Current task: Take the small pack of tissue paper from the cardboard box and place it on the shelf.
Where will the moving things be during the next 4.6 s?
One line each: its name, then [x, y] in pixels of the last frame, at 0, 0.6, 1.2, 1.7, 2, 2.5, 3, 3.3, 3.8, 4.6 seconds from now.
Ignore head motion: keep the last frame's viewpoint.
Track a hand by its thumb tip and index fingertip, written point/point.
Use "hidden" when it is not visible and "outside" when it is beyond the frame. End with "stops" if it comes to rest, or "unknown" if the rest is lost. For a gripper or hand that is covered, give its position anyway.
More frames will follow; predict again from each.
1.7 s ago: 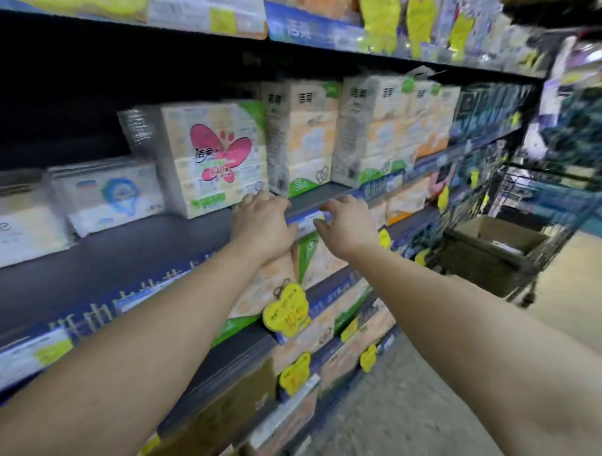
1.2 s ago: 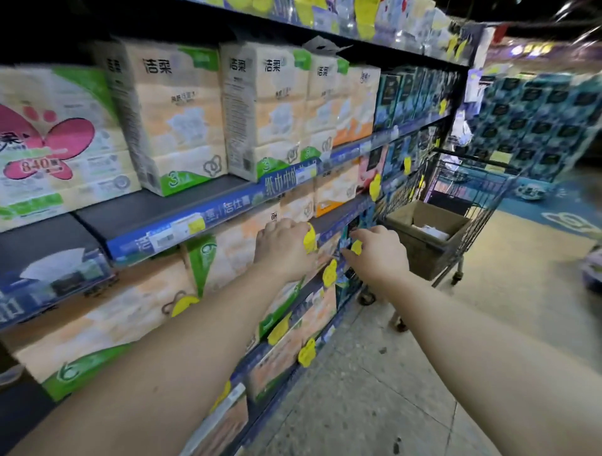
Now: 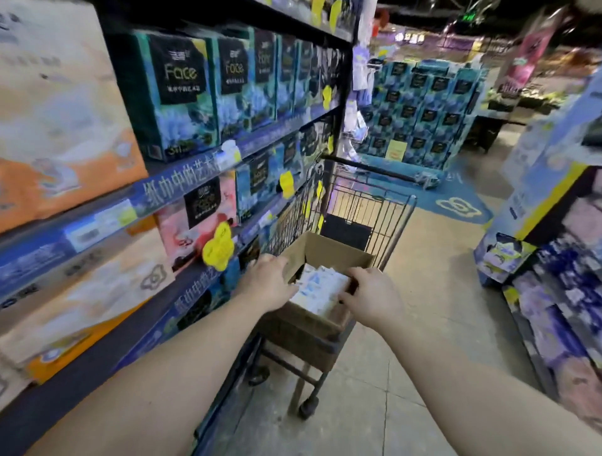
cream and white Face tissue packs: hidden [291, 308] [291, 308] [288, 310] [293, 309] [299, 307] [304, 268] [280, 250] [183, 366] hidden
left hand: [304, 287]/[291, 267] [295, 257]/[289, 240] [293, 288]/[284, 277] [290, 294]/[280, 285] [291, 293]/[281, 285] [295, 297]/[280, 288] [312, 266]/[286, 266] [288, 248]/[270, 244] [209, 372]/[173, 392] unknown
right hand: [337, 290]/[345, 268] [328, 254]/[329, 242] [314, 286]/[312, 283] [289, 302]/[296, 305] [300, 297]/[303, 299] [311, 294]/[308, 285] [318, 256]/[308, 248] [303, 239]/[288, 233] [229, 341]/[219, 325] unknown

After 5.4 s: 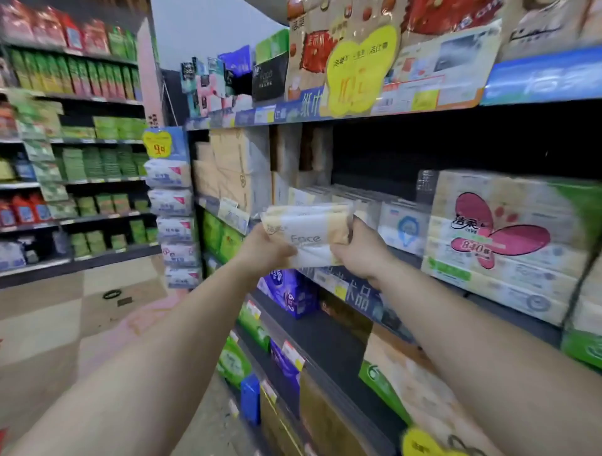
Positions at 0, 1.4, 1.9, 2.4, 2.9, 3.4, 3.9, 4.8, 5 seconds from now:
cream and white Face tissue packs: [307, 236] [282, 199] [283, 201] [279, 200] [265, 192] [270, 198] [270, 198] hidden hidden
left hand: [292, 253]/[297, 235] [288, 205]/[281, 173] [291, 213]/[308, 188] [290, 211]/[308, 187] [301, 216]/[320, 190] [324, 250]/[345, 231] [345, 347]/[378, 325] [168, 439]/[224, 428] outside
right hand: [332, 243]/[338, 224] [297, 212]/[320, 205] [295, 215]/[316, 209] [291, 216]/[313, 210] [304, 212]/[333, 205] [337, 256]/[363, 252] [362, 357]/[407, 359] outside outside

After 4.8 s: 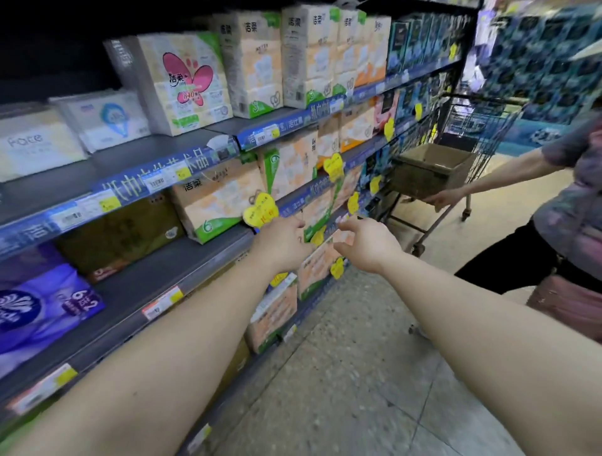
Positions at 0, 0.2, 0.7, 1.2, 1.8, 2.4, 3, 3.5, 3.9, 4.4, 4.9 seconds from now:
left hand: [315, 241]/[301, 219] [360, 238]/[344, 218] [367, 221]/[352, 206] [347, 168]/[339, 158] [404, 130]/[397, 122] [434, 122]/[429, 119] [427, 140]/[418, 139] [415, 164]/[410, 160] [413, 172]/[408, 169] stops
right hand: [333, 241]/[339, 222] [378, 244]/[379, 229] [383, 218]/[382, 204] [360, 171]/[363, 162] [414, 134]/[414, 129] [448, 121]/[450, 116] [436, 142]/[432, 141] [422, 174]/[418, 176] [418, 182]/[417, 185] [414, 184]/[417, 189] [426, 182]/[424, 182]

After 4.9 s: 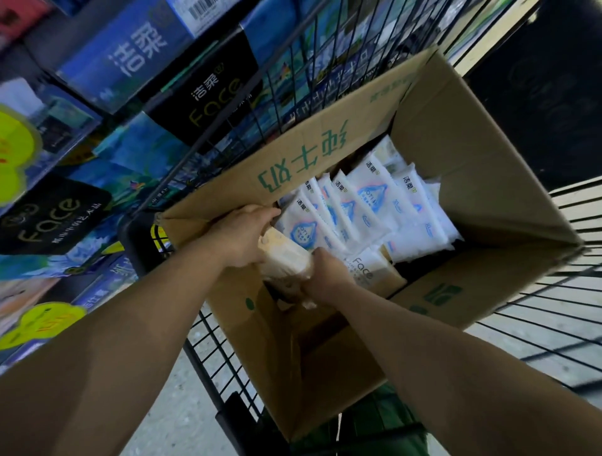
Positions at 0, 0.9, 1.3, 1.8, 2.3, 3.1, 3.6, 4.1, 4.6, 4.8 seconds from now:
cream and white Face tissue packs: [285, 259] [325, 249] [266, 162] [23, 251] outside hidden hidden hidden hidden hidden
left hand: [268, 258]/[278, 206] [302, 262]/[286, 204] [207, 147]/[194, 139] outside unknown
right hand: [302, 282]/[310, 261] [349, 256]/[356, 233] [302, 148]/[292, 114] unknown

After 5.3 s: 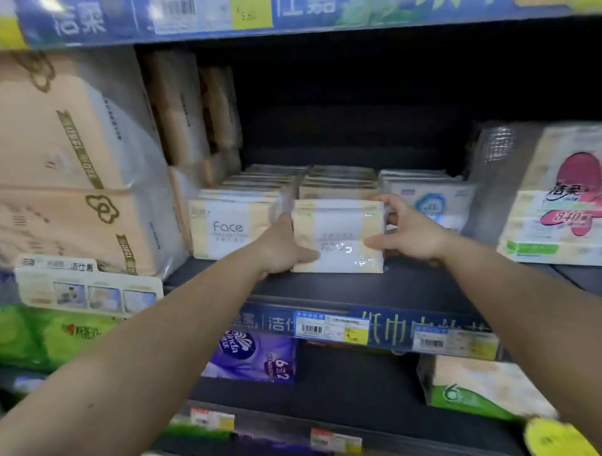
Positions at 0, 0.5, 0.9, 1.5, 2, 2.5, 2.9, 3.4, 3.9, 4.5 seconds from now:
cream and white Face tissue packs: [339, 236] [341, 224] [355, 212] [336, 226] [332, 223] [329, 223] [332, 224] [331, 225] [319, 222] [319, 222]
left hand: [318, 254]/[300, 226] [340, 208]/[353, 174] [343, 234]/[334, 211] [311, 225]/[320, 183] [302, 200]/[311, 182] [307, 228]/[303, 177] [298, 235]/[305, 180] [338, 233]/[332, 183] [335, 263]/[338, 212] outside/[588, 445]
right hand: [366, 245]/[363, 204] [335, 222]/[348, 188] [362, 199]/[361, 195] [358, 240]/[369, 230] [353, 198]/[376, 203] [354, 197]/[367, 212] [344, 250]/[378, 212] [366, 239]/[394, 201] [406, 295]/[433, 264] outside

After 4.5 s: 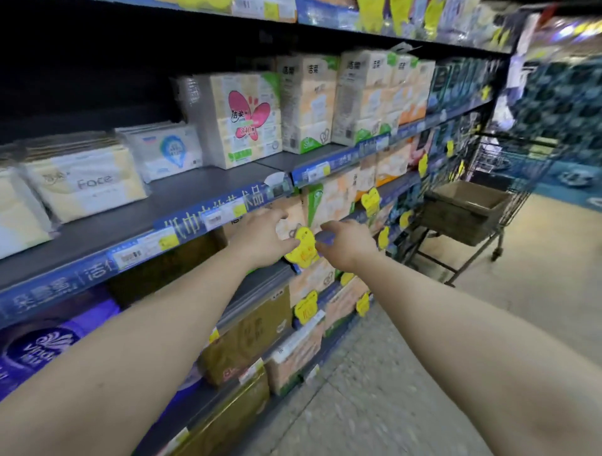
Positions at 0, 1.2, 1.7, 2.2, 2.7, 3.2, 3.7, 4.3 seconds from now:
left hand: [300, 239]/[285, 211] [441, 189]/[430, 179] [478, 172]/[470, 166] [485, 176]/[472, 172] [470, 189]/[461, 186] [456, 205]/[448, 203] [455, 209]/[445, 208] [458, 212]/[443, 208]
right hand: [315, 240]/[322, 224] [448, 186]/[452, 182] [488, 172]/[493, 168] [500, 179]/[500, 174] [486, 191]/[483, 189] [460, 214]/[459, 214] [456, 218]/[458, 219] [467, 212]/[466, 215]

